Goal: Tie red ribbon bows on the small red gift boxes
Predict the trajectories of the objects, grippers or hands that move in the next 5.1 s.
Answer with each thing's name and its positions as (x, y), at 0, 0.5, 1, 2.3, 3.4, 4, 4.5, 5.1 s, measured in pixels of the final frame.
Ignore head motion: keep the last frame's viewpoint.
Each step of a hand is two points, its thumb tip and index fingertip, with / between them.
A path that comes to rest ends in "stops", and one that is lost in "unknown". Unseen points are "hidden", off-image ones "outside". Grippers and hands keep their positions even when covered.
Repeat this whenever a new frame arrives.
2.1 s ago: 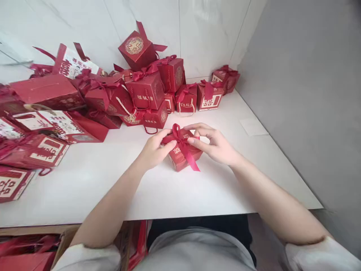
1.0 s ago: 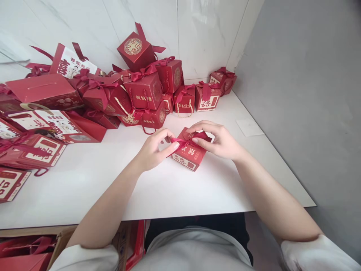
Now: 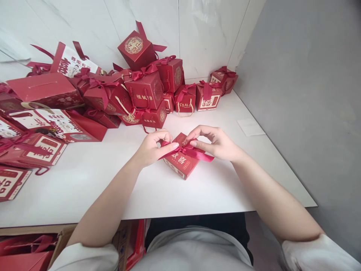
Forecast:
small red gift box with ribbon bow: (182, 157) (186, 154) (181, 163) (175, 149) (175, 151) (174, 152) (176, 155) (179, 168)
left hand: (178, 145)/(162, 147) (177, 154)/(166, 154) (178, 146)/(155, 155) (176, 142)/(175, 140) (168, 137)/(163, 147) (169, 138)/(161, 147) (167, 137)/(167, 145) (175, 147)/(170, 158)
right hand: (191, 143)/(188, 141) (193, 138)/(192, 135) (197, 147)/(210, 158) (192, 148)/(195, 153) (196, 145)/(197, 153) (195, 150)/(201, 154) (198, 150)/(206, 156) (176, 165)/(178, 162)

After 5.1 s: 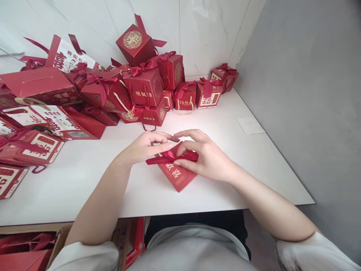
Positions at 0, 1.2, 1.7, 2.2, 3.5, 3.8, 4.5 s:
small red gift box with ribbon bow: (178, 166) (183, 159) (178, 162) (178, 159) (188, 158) (188, 158) (178, 153)
left hand: (174, 145)/(169, 156) (173, 143)/(166, 152) (170, 148)/(159, 157) (170, 146)/(154, 152) (190, 152)/(180, 153) (191, 154)/(182, 154) (173, 139)/(169, 136)
right hand: (176, 163)/(178, 160) (183, 156)/(185, 157) (193, 154)/(196, 158) (193, 149)/(201, 155) (194, 124)/(197, 147) (190, 123)/(186, 141) (198, 130)/(195, 127)

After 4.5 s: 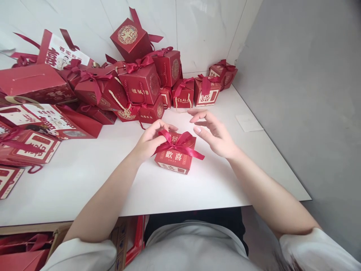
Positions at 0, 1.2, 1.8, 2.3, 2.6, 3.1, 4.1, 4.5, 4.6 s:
small red gift box with ribbon bow: (175, 152) (178, 151) (177, 147) (180, 147) (164, 149) (163, 149) (165, 151) (164, 145) (167, 140)
left hand: (170, 137)/(167, 135) (169, 135)/(168, 136) (168, 133)/(166, 134) (169, 132)/(167, 133) (166, 127)/(163, 129) (158, 138)/(161, 139) (150, 141)/(154, 135) (146, 130)/(149, 130) (151, 129)/(153, 126)
right hand: (195, 128)/(192, 125) (150, 188)/(155, 168) (156, 182)/(159, 170) (158, 175)/(154, 159) (175, 163)/(167, 166) (169, 181)/(166, 178) (181, 142)/(174, 138) (174, 151)/(173, 126) (173, 152)/(175, 124)

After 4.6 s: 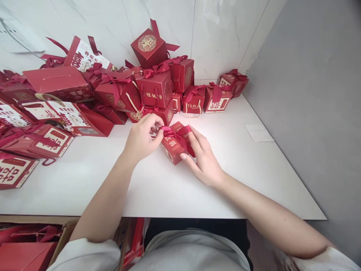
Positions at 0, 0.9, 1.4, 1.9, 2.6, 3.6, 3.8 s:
small red gift box with ribbon bow: (177, 143) (182, 136) (181, 134) (180, 136) (182, 134) (184, 132) (185, 131)
left hand: (161, 131)/(163, 128) (165, 120)/(173, 130) (165, 120)/(174, 121) (165, 120)/(177, 125) (183, 131)/(174, 116) (172, 136)/(172, 119) (166, 130)/(173, 122)
right hand: (182, 155)/(186, 127) (178, 157)/(196, 122) (184, 152)/(191, 123) (197, 134)/(196, 122) (198, 136)/(204, 120) unknown

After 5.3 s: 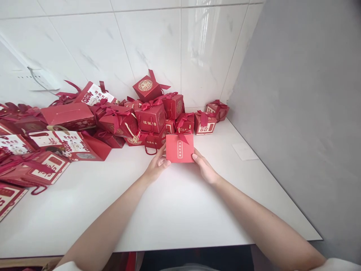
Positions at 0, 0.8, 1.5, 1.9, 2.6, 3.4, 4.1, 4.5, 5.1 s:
left hand: (170, 160)/(170, 142) (169, 158)/(174, 143) (163, 150)/(161, 140) (164, 154)/(167, 143) (161, 157)/(163, 141) (165, 154)/(163, 140) (165, 155)/(172, 145) (163, 156)/(172, 146) (174, 158)/(166, 140)

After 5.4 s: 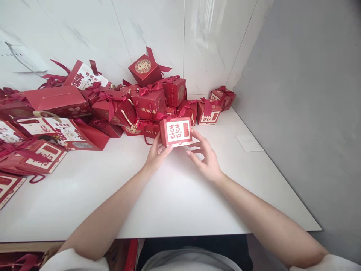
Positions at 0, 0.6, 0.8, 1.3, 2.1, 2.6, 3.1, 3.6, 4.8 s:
small red gift box with ribbon bow: (177, 132) (181, 137) (175, 136) (188, 139) (183, 138) (180, 142) (181, 141) (179, 153) hidden
left hand: (172, 146)/(165, 130) (167, 148)/(169, 134) (160, 141)/(168, 138) (172, 147)/(172, 136) (164, 138)/(168, 143) (164, 139)/(169, 141) (166, 147)/(162, 142) (167, 140)/(166, 128) unknown
right hand: (189, 152)/(194, 130) (198, 144)/(196, 128) (193, 145)/(193, 131) (198, 139)/(188, 146) (200, 137)/(200, 136) (198, 142)/(198, 136) (199, 144)/(201, 138) (206, 140)/(207, 138) (207, 148)/(206, 146)

